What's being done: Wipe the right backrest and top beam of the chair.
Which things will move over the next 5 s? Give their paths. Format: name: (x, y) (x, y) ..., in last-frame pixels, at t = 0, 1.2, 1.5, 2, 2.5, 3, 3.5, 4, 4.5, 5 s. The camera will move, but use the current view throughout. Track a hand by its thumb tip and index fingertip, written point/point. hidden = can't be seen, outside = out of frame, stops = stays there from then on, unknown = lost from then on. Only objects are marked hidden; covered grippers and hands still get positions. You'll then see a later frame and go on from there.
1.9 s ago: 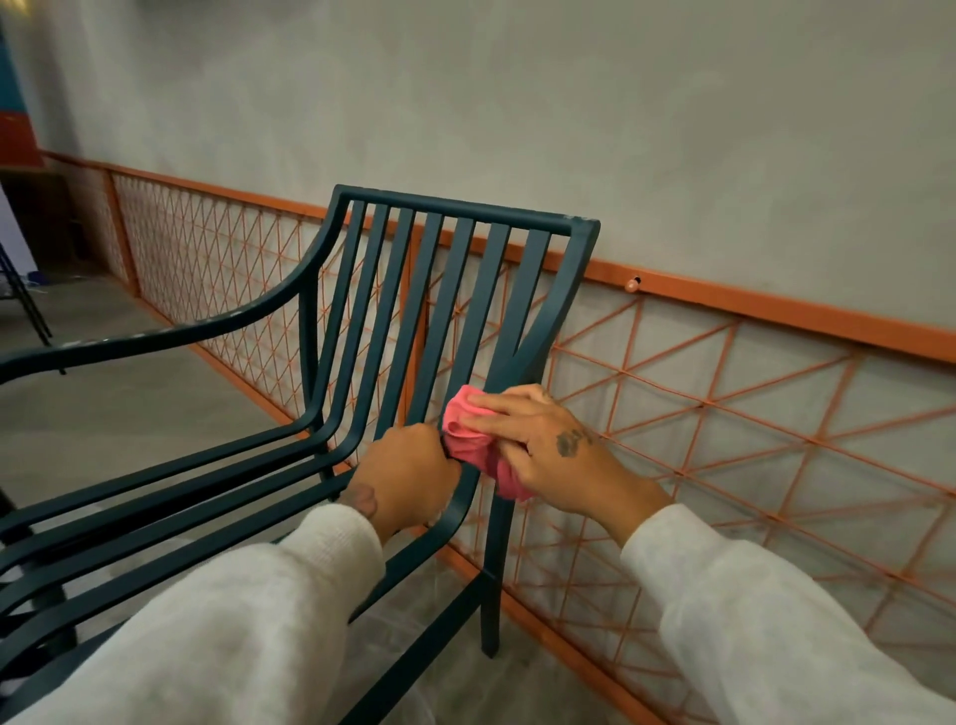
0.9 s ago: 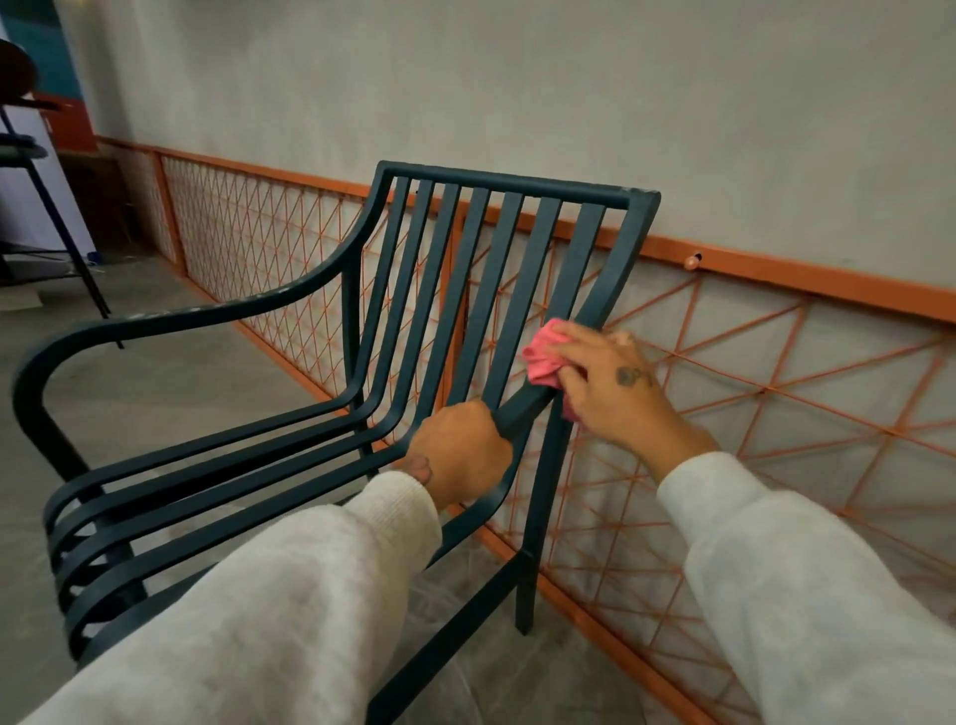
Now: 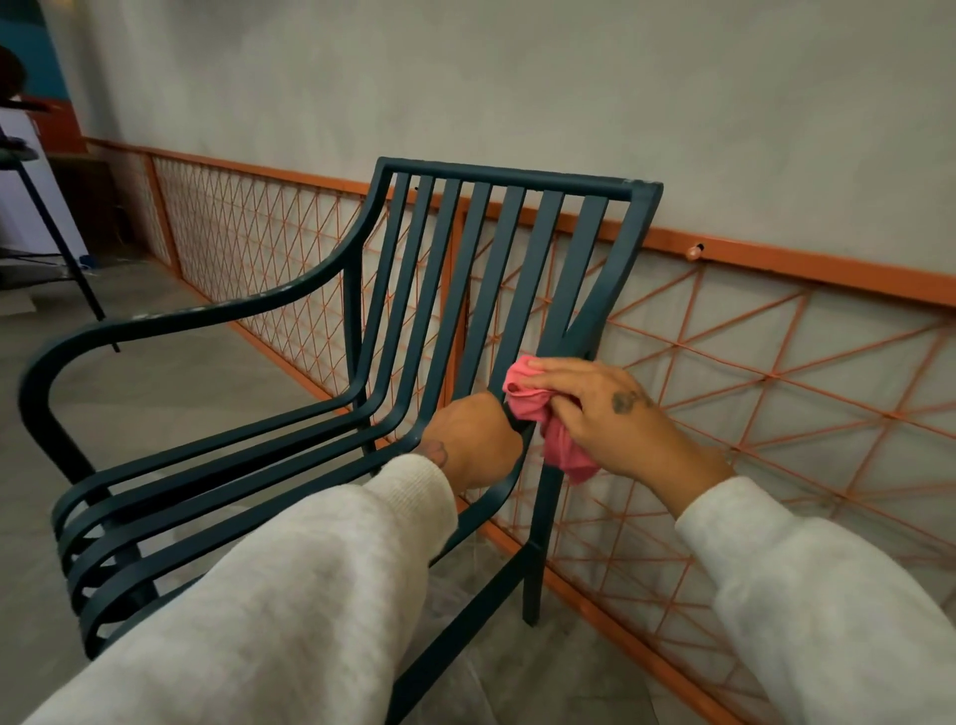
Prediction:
pink cleaning cloth: (541, 407) (525, 422) (576, 343) (535, 413) (524, 413) (552, 401) (573, 409) (572, 397) (573, 397) (546, 522)
left hand: (512, 428)/(502, 434) (512, 421)/(510, 428) (513, 427)/(506, 415) (513, 426)/(506, 421) (518, 419)/(510, 430) (522, 419)/(506, 421) (524, 415)/(509, 427) (524, 415)/(506, 423) stops
right hand: (551, 395)/(513, 376) (537, 418)/(509, 383) (589, 344)/(559, 318) (549, 410)/(517, 379) (538, 413)/(521, 374) (569, 402)/(564, 357) (597, 372)/(594, 354) (596, 362)/(604, 346) (596, 365)/(594, 345) (563, 498)/(549, 493)

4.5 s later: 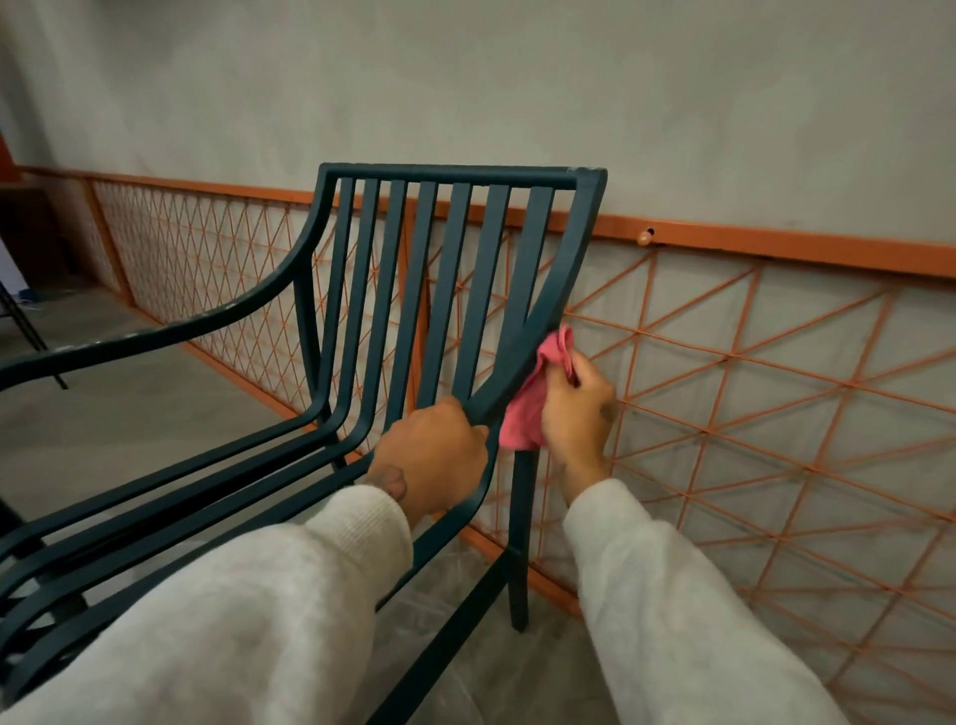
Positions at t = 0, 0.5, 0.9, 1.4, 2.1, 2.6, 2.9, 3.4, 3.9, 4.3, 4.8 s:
pink cleaning cloth: (535, 393) (520, 525) (552, 361) (553, 419) (546, 277) (530, 331) (499, 417) (504, 363) outside outside (621, 109)
left hand: (482, 416)/(465, 424) (482, 415)/(463, 421) (481, 419)/(465, 424) (482, 414)/(470, 421) (482, 416)/(468, 422) (477, 420)/(463, 423) (474, 427)/(468, 435) (380, 350)/(398, 343) outside outside (493, 185)/(500, 188)
right hand: (555, 359)/(552, 338) (536, 498)/(521, 494) (570, 318)/(567, 293) (571, 380)/(563, 353) (572, 297)/(537, 259) (551, 330)/(514, 308) (511, 401)/(481, 372) (514, 320)/(484, 289) outside outside (626, 103)/(629, 75)

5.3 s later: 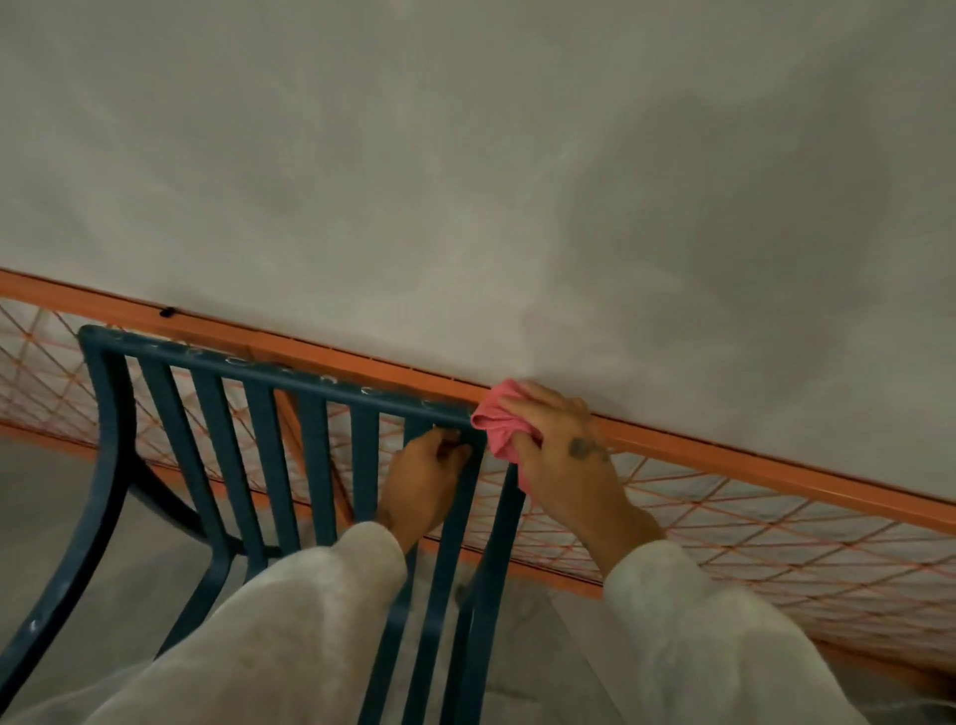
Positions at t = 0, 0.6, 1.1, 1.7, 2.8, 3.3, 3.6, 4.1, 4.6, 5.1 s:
pink cleaning cloth: (505, 420) (518, 442) (532, 446) (575, 461) (479, 421) (504, 431) (469, 425) (452, 423) (471, 428) (459, 422)
left hand: (465, 445)/(469, 440) (462, 443)/(473, 441) (462, 443)/(474, 440) (463, 442)/(472, 440) (418, 436)/(410, 422) (424, 437)/(419, 427) (423, 439)/(419, 428) (374, 429)/(364, 411) (364, 422)/(359, 413) (333, 431)/(338, 428)
right hand: (519, 427)/(497, 394) (504, 415)/(484, 410) (515, 421)/(494, 407) (534, 424)/(528, 402) (490, 411)/(465, 393) (487, 419)/(471, 415) (471, 424)/(450, 398) (437, 405)/(423, 398) (451, 402)/(448, 412) (457, 406)/(435, 409)

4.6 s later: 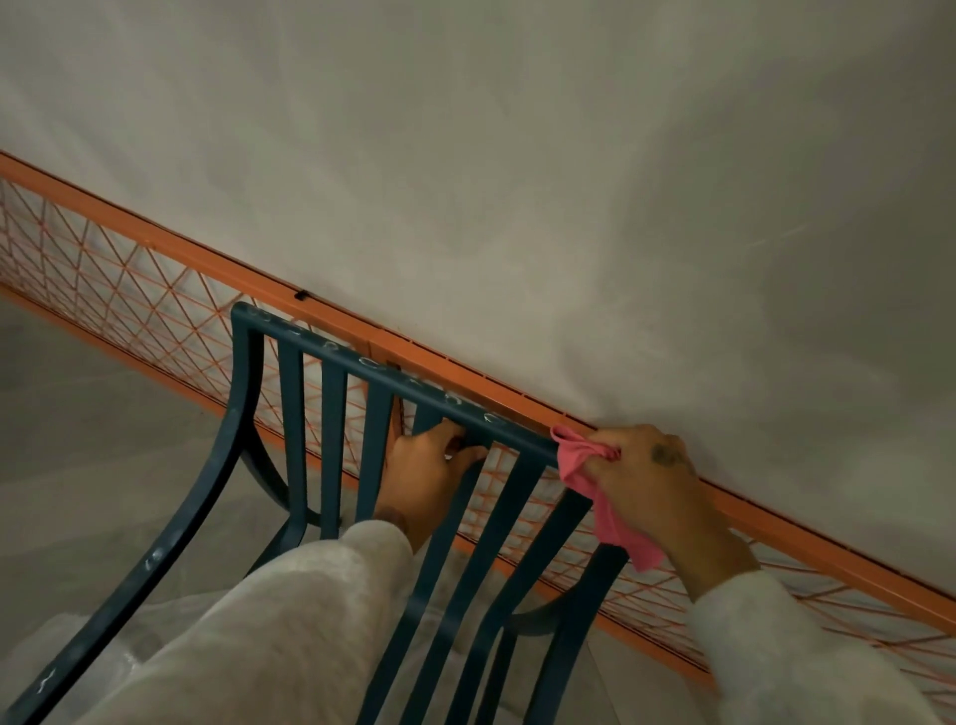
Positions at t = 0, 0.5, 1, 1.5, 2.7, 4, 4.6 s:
pink cleaning cloth: (595, 481) (586, 474) (537, 461) (487, 433) (552, 478) (474, 434) (465, 429)
left hand: (478, 446)/(471, 434) (448, 451)/(453, 448) (421, 438)/(431, 416) (414, 423)/(430, 421) (414, 422)/(422, 426) (369, 402)/(377, 396) (368, 399)/(377, 393)
right hand: (577, 449)/(571, 459) (586, 456)/(563, 455) (542, 434)/(522, 407) (495, 437)/(500, 404) (567, 456)/(552, 428) (490, 416)/(478, 398) (475, 390)/(460, 373)

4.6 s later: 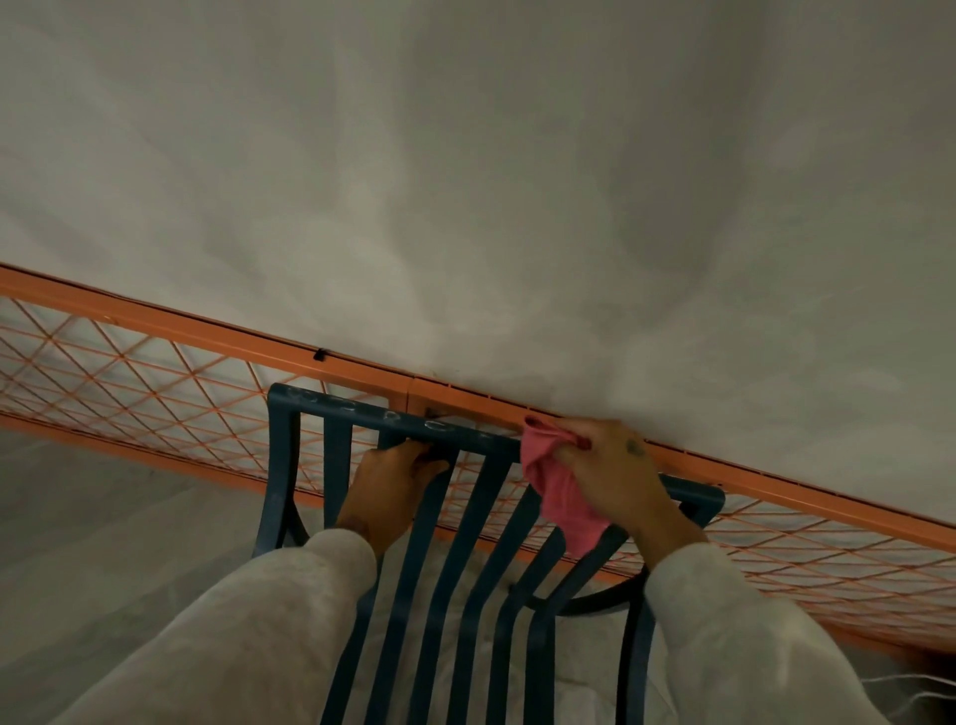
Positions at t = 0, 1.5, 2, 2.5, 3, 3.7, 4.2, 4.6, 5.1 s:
pink cleaning cloth: (557, 478) (520, 474) (418, 443) (414, 439) (423, 450) (442, 455) (408, 440) (385, 433) (379, 438)
left hand: (437, 461)/(440, 450) (416, 462)/(415, 455) (385, 447)/(390, 433) (383, 450)/(388, 438) (383, 451)/(386, 438) (330, 459)/(333, 447) (320, 453)/(321, 450) (328, 445)/(331, 437) (328, 444)/(333, 435)
right hand: (558, 440)/(536, 424) (528, 453)/(505, 422) (426, 430)/(416, 429) (425, 439)/(418, 418) (438, 424)/(423, 449) (448, 425)/(426, 433) (416, 445)/(404, 405) (393, 444)/(387, 404) (386, 431)/(384, 414)

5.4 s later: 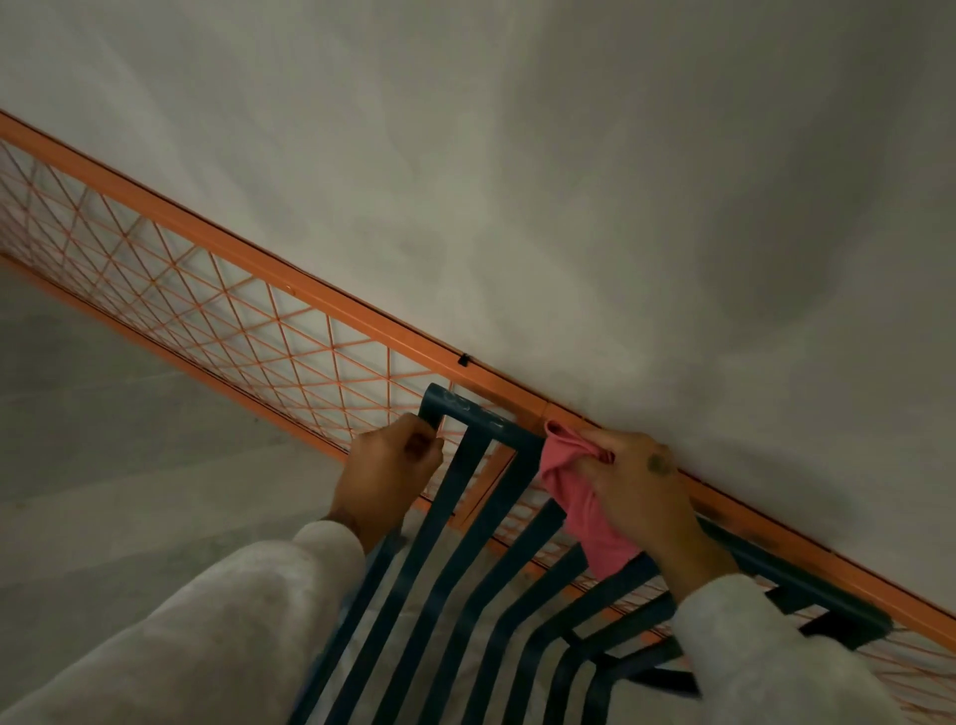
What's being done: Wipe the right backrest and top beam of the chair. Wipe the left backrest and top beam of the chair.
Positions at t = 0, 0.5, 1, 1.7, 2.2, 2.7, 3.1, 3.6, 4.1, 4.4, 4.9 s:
pink cleaning cloth: (578, 490) (462, 433) (458, 426) (440, 410) (470, 430) (609, 504) (670, 544) outside outside hidden hidden
left hand: (439, 444)/(438, 431) (433, 434)/(429, 405) (434, 436)/(430, 415) (433, 437)/(430, 419) (434, 438)/(425, 417) (431, 438)/(428, 418) (444, 438)/(435, 405) outside/(394, 722) unknown
right hand: (573, 444)/(557, 423) (468, 401)/(469, 399) (461, 396)/(457, 386) (445, 414)/(446, 391) (459, 401)/(476, 387) (601, 485)/(585, 485) (677, 518)/(659, 490) outside outside unknown

